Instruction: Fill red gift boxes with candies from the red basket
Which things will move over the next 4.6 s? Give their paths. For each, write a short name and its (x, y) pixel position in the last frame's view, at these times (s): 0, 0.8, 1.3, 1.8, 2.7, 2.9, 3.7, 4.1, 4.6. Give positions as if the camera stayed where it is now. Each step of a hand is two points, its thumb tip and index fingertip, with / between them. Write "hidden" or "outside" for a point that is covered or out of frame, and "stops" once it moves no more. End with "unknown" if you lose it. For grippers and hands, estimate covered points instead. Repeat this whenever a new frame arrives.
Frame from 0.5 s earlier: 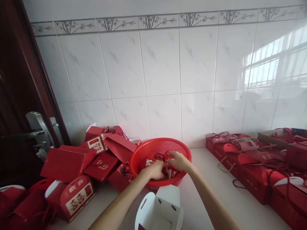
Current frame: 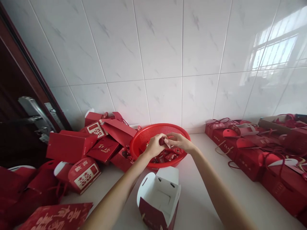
bunch of red wrapped candies: (166, 141) (164, 142) (168, 141) (170, 140) (170, 142) (170, 142) (170, 141) (170, 141) (169, 135)
left hand: (168, 144)/(167, 141) (160, 138)/(161, 129) unknown
right hand: (165, 141)/(163, 139) (165, 143)/(166, 144) (169, 138)/(169, 138) (170, 137)/(170, 136) (171, 137)/(170, 136) (171, 137)/(170, 136) (171, 138)/(170, 137) (171, 138)/(170, 137) (171, 129)/(170, 132)

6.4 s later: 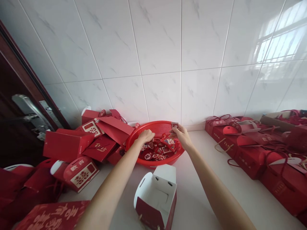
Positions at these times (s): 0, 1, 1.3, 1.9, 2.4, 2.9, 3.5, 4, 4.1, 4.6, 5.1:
bunch of red wrapped candies: (173, 131) (172, 131) (172, 131) (170, 130) (170, 132) (172, 133) (172, 132) (170, 131) (169, 130) (169, 131) (166, 129)

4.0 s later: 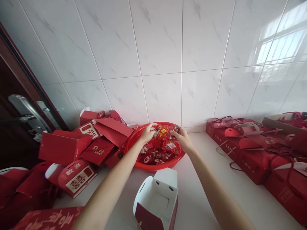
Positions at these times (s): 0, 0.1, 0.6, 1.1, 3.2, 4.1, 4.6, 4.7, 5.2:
red gift box with rope handles: (156, 203) (156, 203) (156, 203) (156, 203) outside (156, 221) (160, 218) stops
bunch of red wrapped candies: (170, 133) (170, 132) (170, 133) (167, 132) outside hidden hidden hidden hidden
left hand: (156, 132)/(158, 126) (157, 132)/(159, 125) (161, 132)/(162, 124) (151, 165)/(154, 162) unknown
right hand: (170, 130)/(170, 131) (170, 130)/(170, 130) (169, 130)/(169, 130) (172, 126)/(170, 127) (161, 212)/(154, 203) outside/(155, 228) outside outside (164, 209)/(163, 192)

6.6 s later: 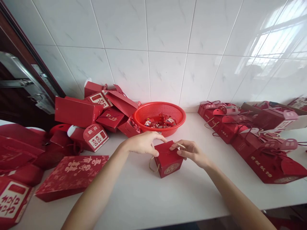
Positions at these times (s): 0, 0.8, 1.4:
red gift box with rope handles: (168, 160) (174, 157) (175, 147)
left hand: (159, 155)/(167, 143) (175, 134)/(178, 123) (173, 137)/(174, 130)
right hand: (176, 151)/(171, 150) (173, 141)/(179, 146) (173, 129)/(177, 135)

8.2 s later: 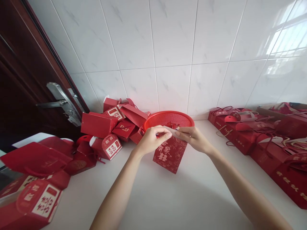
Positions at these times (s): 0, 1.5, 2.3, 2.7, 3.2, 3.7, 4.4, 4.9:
red floral gift bag: (170, 151) (170, 157) (168, 161) stops
red plastic basket: (169, 125) (169, 125) (174, 125) (175, 124) (177, 124) (178, 124) (176, 125) (171, 124)
left hand: (173, 134)/(173, 138) (168, 147)/(164, 151) (170, 132)/(170, 133) (171, 147)/(171, 146) (169, 133)/(173, 127) (176, 142)/(177, 136) (171, 125)/(172, 122) (170, 126)/(170, 123)
right hand: (175, 132)/(186, 140) (179, 139)/(174, 133) (180, 146)/(178, 150) (178, 148)/(177, 152) (178, 147)/(174, 147) (177, 148)/(173, 146) (180, 149)/(174, 143) (173, 129)/(172, 123)

